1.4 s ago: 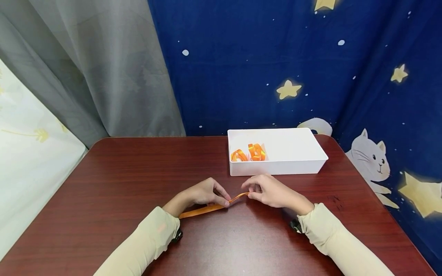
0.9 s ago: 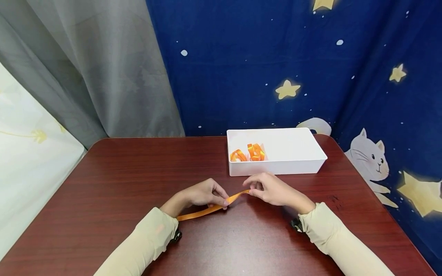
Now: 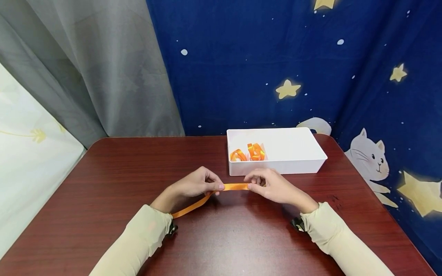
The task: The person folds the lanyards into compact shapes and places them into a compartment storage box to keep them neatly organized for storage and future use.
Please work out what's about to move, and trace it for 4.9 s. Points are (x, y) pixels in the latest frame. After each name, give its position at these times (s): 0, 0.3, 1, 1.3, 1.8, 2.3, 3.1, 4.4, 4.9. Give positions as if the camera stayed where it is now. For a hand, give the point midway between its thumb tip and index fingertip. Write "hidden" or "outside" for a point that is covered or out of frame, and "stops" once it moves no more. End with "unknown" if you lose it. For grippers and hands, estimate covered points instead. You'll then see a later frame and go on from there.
orange lanyard with white clip: (233, 186) (234, 179) (235, 170) (236, 169) (238, 166) (241, 157) (241, 160) (236, 161) (236, 160)
left hand: (219, 190) (220, 181) (226, 171) (226, 171) (229, 169) (233, 153) (240, 140) (240, 139) (236, 132)
right hand: (242, 186) (240, 186) (243, 178) (245, 172) (244, 170) (243, 168) (237, 169) (230, 169) (227, 172)

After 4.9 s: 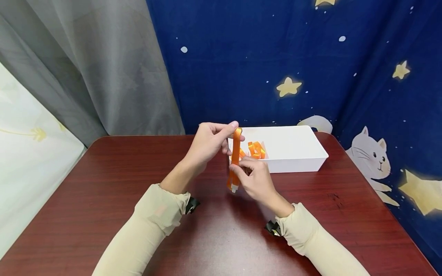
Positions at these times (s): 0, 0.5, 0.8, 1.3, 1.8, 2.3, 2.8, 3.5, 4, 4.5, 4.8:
orange lanyard with white clip: (235, 159) (235, 159) (236, 159) (239, 161) (240, 165) (242, 168) (244, 168) (246, 166) (244, 165) stops
left hand: (236, 131) (230, 125) (228, 124) (226, 130) (228, 142) (231, 150) (232, 159) (240, 174) (247, 182) (245, 180) (245, 177)
right hand: (227, 170) (228, 171) (229, 170) (234, 169) (235, 166) (238, 162) (240, 158) (242, 152) (240, 150) stops

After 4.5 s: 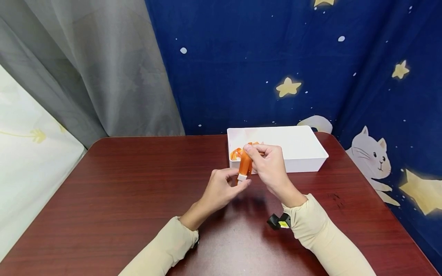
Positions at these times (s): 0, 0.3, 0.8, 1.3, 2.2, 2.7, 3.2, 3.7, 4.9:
orange lanyard with white clip: (244, 164) (246, 163) (246, 159) (244, 156) (242, 156) (238, 156) (237, 155) (237, 156) (239, 163)
left hand: (245, 181) (245, 178) (245, 177) (243, 172) (240, 174) (236, 169) stops
right hand: (240, 150) (242, 149) (242, 145) (240, 143) (237, 144) (248, 144) (244, 144) (238, 150) (233, 179)

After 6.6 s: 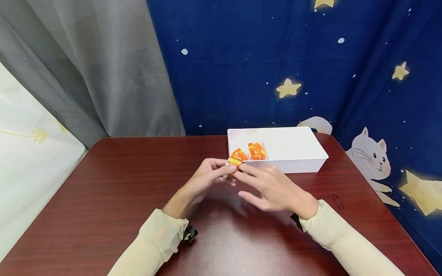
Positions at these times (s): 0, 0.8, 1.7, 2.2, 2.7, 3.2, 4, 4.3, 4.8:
orange lanyard with white clip: (235, 163) (239, 166) (241, 166) (244, 166) (246, 165) (247, 164) (266, 152) (275, 146) (279, 146)
left hand: (235, 170) (237, 173) (239, 174) (241, 168) (238, 165) (235, 156) (229, 150) stops
right hand: (231, 185) (241, 176) (236, 167) (242, 162) (243, 161) (246, 161) (265, 146) (274, 142) (279, 140)

